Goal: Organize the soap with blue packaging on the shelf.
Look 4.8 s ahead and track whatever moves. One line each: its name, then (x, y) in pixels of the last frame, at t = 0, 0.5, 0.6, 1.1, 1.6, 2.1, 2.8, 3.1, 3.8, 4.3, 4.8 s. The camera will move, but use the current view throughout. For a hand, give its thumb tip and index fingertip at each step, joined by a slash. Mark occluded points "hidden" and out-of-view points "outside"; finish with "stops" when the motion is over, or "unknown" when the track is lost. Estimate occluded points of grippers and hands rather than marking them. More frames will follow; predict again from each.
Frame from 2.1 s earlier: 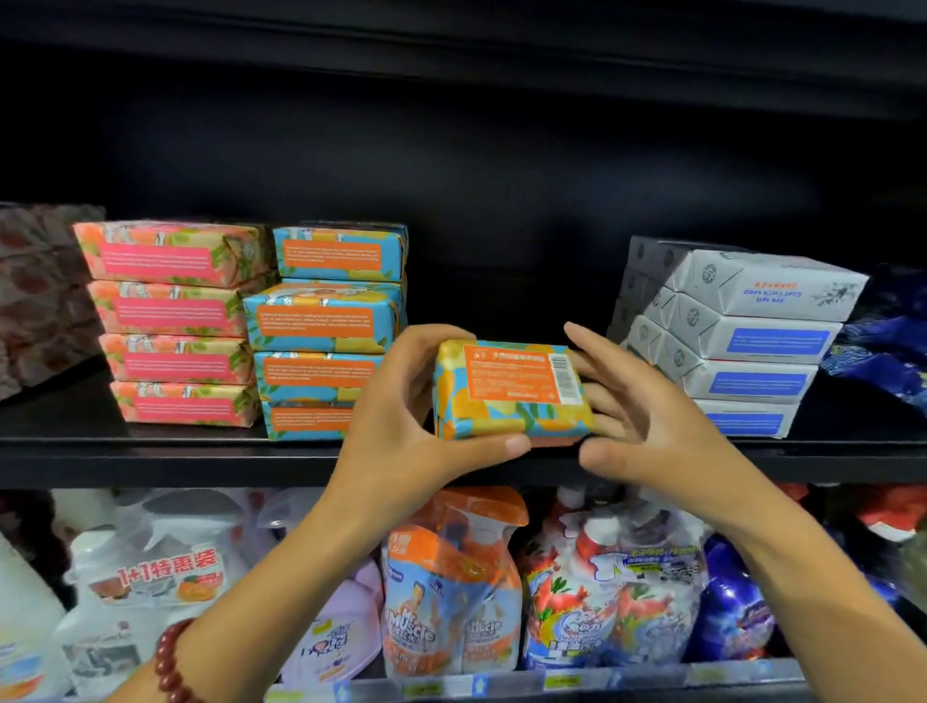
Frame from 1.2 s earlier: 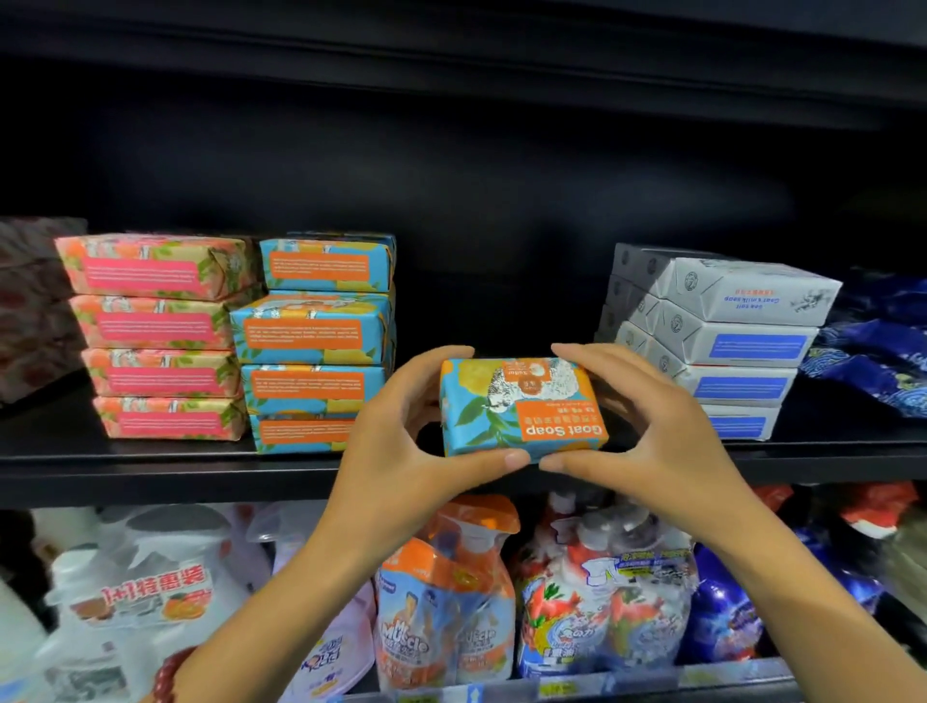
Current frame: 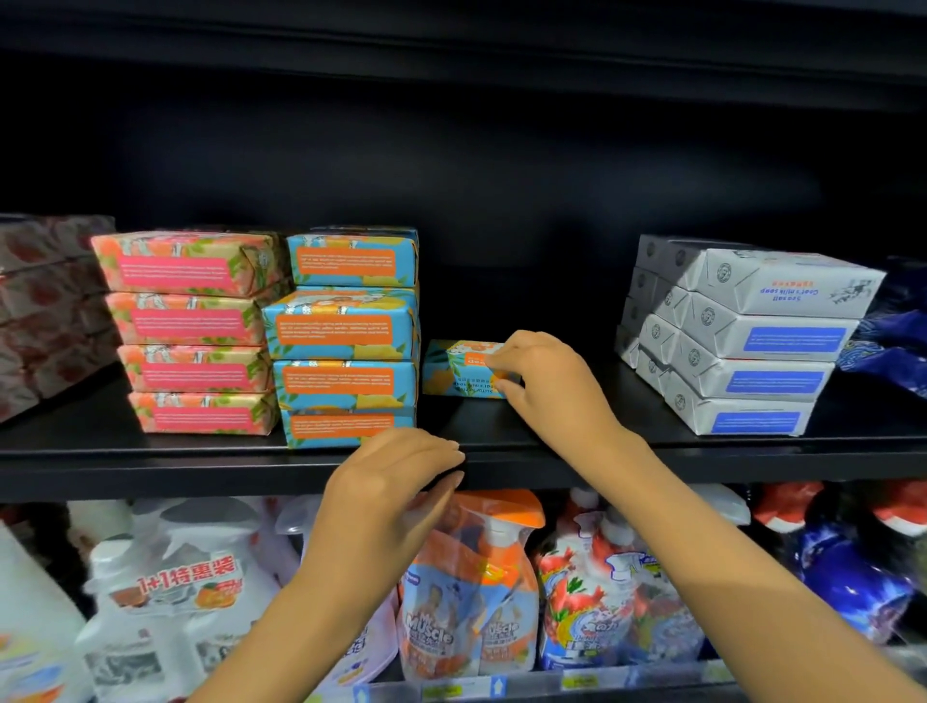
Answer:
blue and orange soap box: (342, 325) (342, 325) (340, 324) (338, 325) (524, 331) (521, 330) (472, 335) (483, 344) stops
blue and orange soap box: (345, 384) (345, 384) (345, 384) (345, 384) (359, 373) (362, 379) (356, 366) (441, 358) (518, 311) (496, 300) (474, 300)
left hand: (456, 469)/(456, 454) (363, 468)/(348, 458) (357, 469)/(345, 458) (356, 473)/(346, 460) (408, 406)/(377, 336) (401, 417)/(364, 354) (393, 416)/(366, 326) (481, 404)/(451, 319) (549, 326)/(530, 277) (486, 306)/(498, 262) (352, 409)/(330, 388)
right hand: (491, 371)/(484, 352) (358, 349)/(367, 288) (339, 360)/(357, 297) (312, 359)/(359, 292) (497, 374)/(530, 306) (498, 362)/(527, 305) (457, 357)/(477, 300) (513, 386)/(522, 337) (543, 474)/(536, 418) (543, 474)/(536, 416) (487, 451)/(485, 395)

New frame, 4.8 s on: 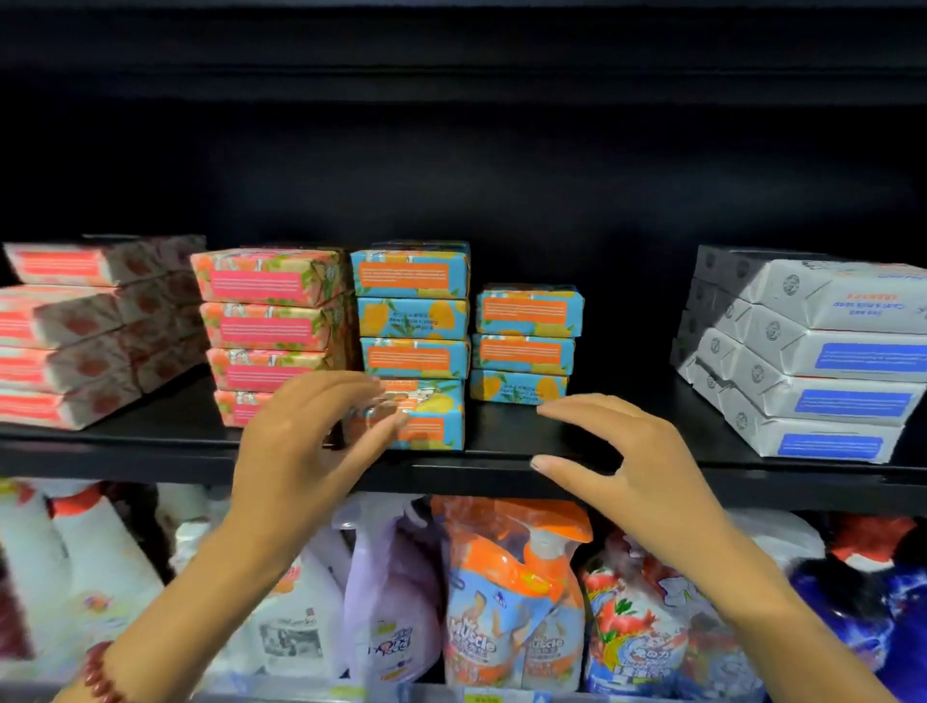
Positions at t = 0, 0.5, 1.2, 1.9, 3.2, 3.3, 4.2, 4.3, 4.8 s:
blue and orange soap box: (414, 415) (396, 424) (542, 414) (569, 274) (523, 271) stops
blue and orange soap box: (411, 272) (411, 272) (432, 273) (410, 284) (486, 405) (503, 410) (530, 407) (530, 404) (530, 391)
left hand: (403, 413)/(382, 393) (348, 462)/(328, 448) (456, 294)/(450, 223) (424, 300)/(398, 239) (504, 417)/(486, 370) (528, 421)/(510, 376) (514, 420)/(515, 404) stops
right hand: (531, 460)/(530, 405) (378, 457)/(413, 400) (521, 453)/(541, 374) (532, 306)/(568, 241) (545, 278)/(575, 245) (580, 301)/(603, 260) (618, 461)/(601, 437) (618, 459)/(601, 439) (602, 454)/(602, 436)

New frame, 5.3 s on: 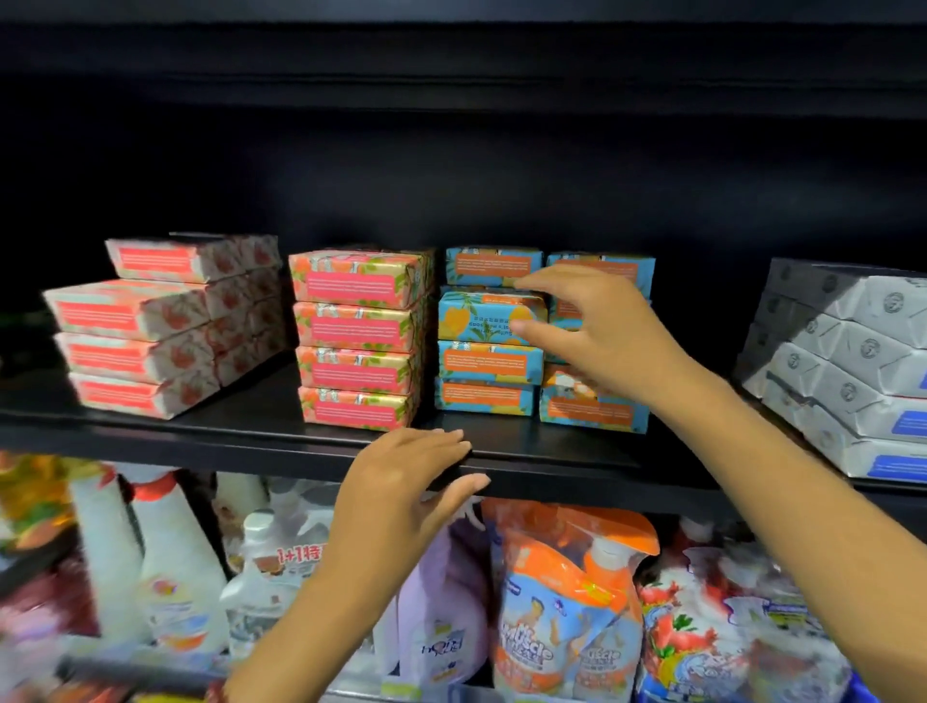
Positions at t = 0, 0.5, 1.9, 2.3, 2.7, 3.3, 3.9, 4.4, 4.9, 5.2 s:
blue and orange soap box: (490, 317) (483, 316) (697, 389) (589, 358) (583, 364) (580, 375) stops
blue and orange soap box: (490, 361) (490, 361) (509, 358) (503, 385) (497, 379) (626, 328) (618, 327) (607, 330) stops
blue and orange soap box: (484, 397) (484, 397) (484, 397) (484, 397) (484, 397) (484, 397) (484, 397) (484, 397) (465, 408) (465, 409)
left hand: (482, 474)/(465, 447) (482, 476)/(466, 449) (545, 404)/(516, 309) (544, 441)/(496, 355) (535, 437)/(488, 346) (671, 361)/(653, 275) (611, 349)/(603, 307) (475, 454)/(461, 445) (445, 470)/(433, 447) (445, 470)/(432, 446)
right hand: (507, 318)/(509, 273) (473, 345)/(486, 292) (675, 428)/(694, 353) (580, 390)/(586, 327) (576, 388)/(586, 326) (647, 495)/(631, 440) (641, 493)/(634, 443) (487, 402)/(477, 351) (462, 407)/(464, 381) (447, 431)/(471, 389)

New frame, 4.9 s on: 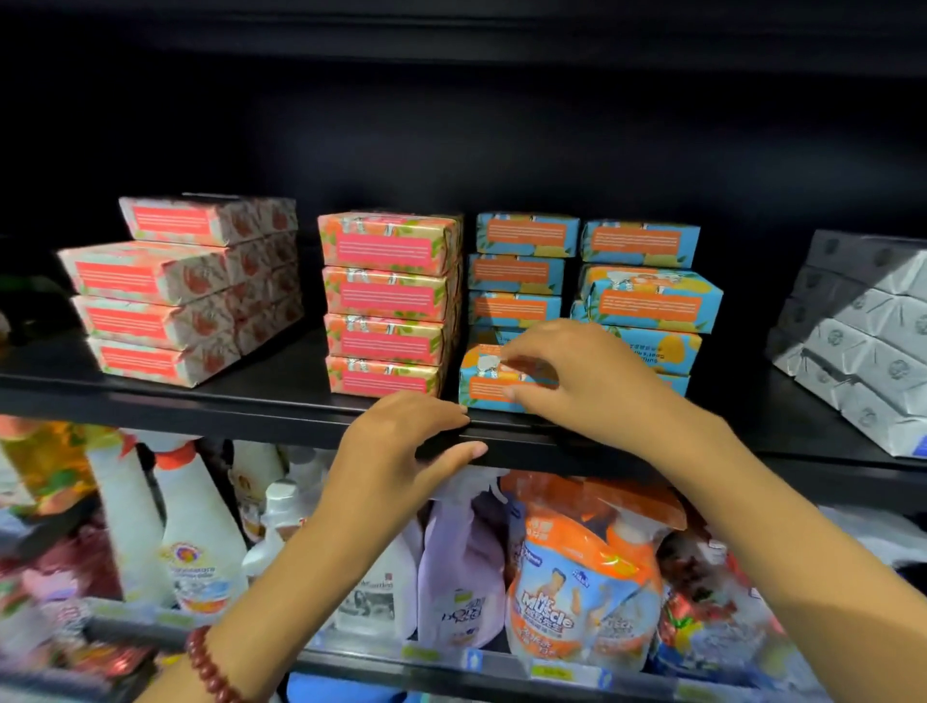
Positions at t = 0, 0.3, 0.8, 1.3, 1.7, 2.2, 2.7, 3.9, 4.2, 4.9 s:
blue and orange soap box: (501, 380) (497, 381) (668, 383) (797, 401) (786, 380) (736, 261) (663, 258) (659, 250) stops
blue and orange soap box: (527, 235) (527, 235) (527, 235) (542, 234) (540, 237) (578, 268) (587, 374) (673, 411) (676, 405) (664, 386)
left hand: (482, 443)/(466, 419) (482, 442)/(465, 419) (539, 366)/(531, 337) (548, 266)/(534, 219) (545, 255)/(536, 219) (585, 291)/(546, 241) (595, 394)/(569, 332) (660, 429)/(644, 394) (657, 422)/(648, 393) (646, 415)/(614, 363)
right hand: (498, 379)/(497, 353) (480, 403)/(502, 362) (618, 415)/(646, 335) (739, 435)/(761, 352) (729, 417)/(762, 328) (706, 293)/(715, 206) (645, 278)/(638, 223) (736, 479)/(717, 436) (739, 479)/(717, 437) (729, 437)/(724, 404)

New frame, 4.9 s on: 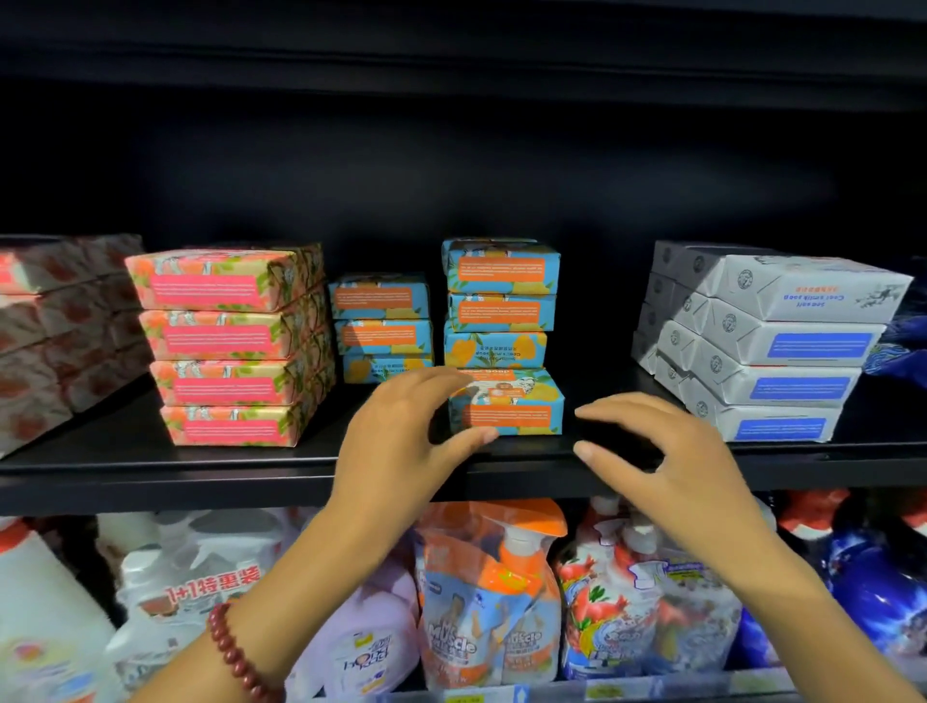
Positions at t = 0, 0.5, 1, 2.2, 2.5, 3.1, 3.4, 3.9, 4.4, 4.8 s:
blue and orange soap box: (378, 297) (378, 297) (349, 302) (621, 332) (556, 345) (487, 365) (513, 378) stops
blue and orange soap box: (382, 336) (382, 336) (382, 336) (407, 337) (409, 340) (393, 346) (492, 313) (534, 334) (526, 328) (519, 330)
blue and orange soap box: (382, 367) (382, 367) (382, 367) (382, 367) (382, 367) (382, 367) (382, 367) (382, 367) (382, 367) (408, 360)
left hand: (499, 432)/(472, 382) (382, 489)/(366, 441) (376, 494)/(368, 450) (377, 373)/(385, 336) (395, 379)/(379, 336) (403, 368)/(370, 324) (498, 343)/(474, 286) (543, 372)/(530, 309) (536, 343)/(516, 290) (409, 366)/(406, 331)
right hand: (573, 444)/(569, 412) (363, 323)/(362, 286) (382, 314)/(372, 275) (617, 360)/(643, 312) (557, 368)/(571, 318) (493, 396)/(500, 353) (545, 403)/(562, 343) (557, 464)/(568, 435) stops

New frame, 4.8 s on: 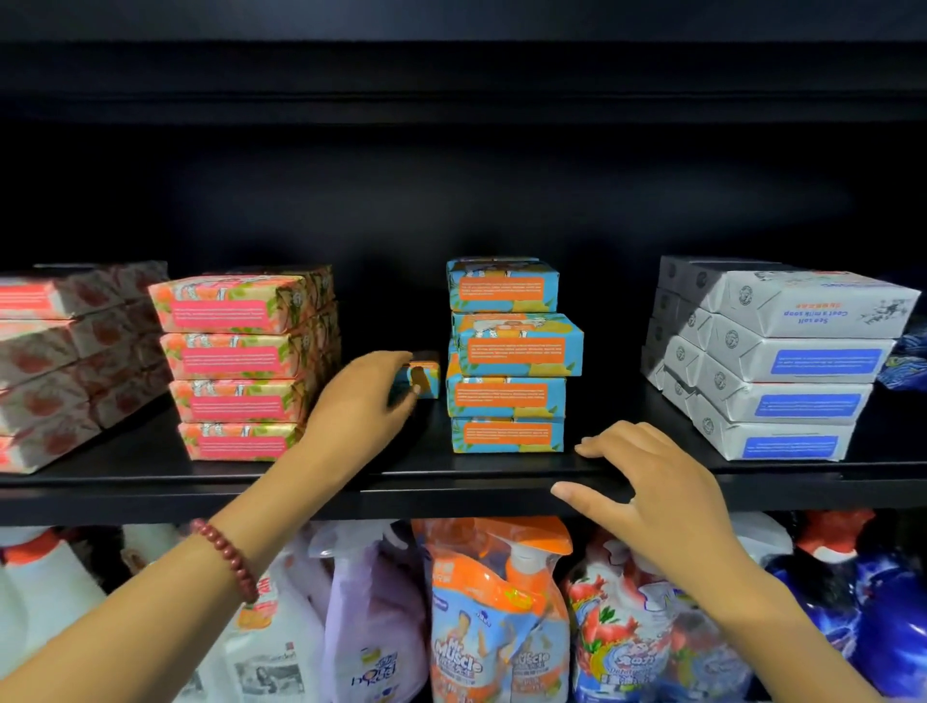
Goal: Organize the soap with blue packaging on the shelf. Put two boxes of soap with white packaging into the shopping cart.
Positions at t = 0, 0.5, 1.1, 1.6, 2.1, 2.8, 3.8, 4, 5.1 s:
blue and orange soap box: (414, 377) (424, 409) (404, 424) (397, 311) (520, 302) stops
white soap box: (815, 304) (815, 304) (815, 304) (815, 304) (815, 304) (815, 304) (765, 335) (759, 367) (727, 430)
left hand: (415, 382)/(413, 349) (428, 442)/(426, 402) (429, 454)/(393, 385) (459, 349)/(401, 271) (575, 318)/(542, 266) (653, 433)/(635, 415) (737, 408)/(710, 424) (870, 368)/(841, 403) (827, 511)/(729, 386)
right hand: (556, 481)/(576, 457) (558, 479)/(579, 457) (559, 479)/(581, 455) (558, 478)/(582, 456) (558, 476)/(582, 459) (743, 437)/(741, 411) (893, 361)/(903, 317) (894, 373)/(893, 355) (869, 534)/(841, 345)

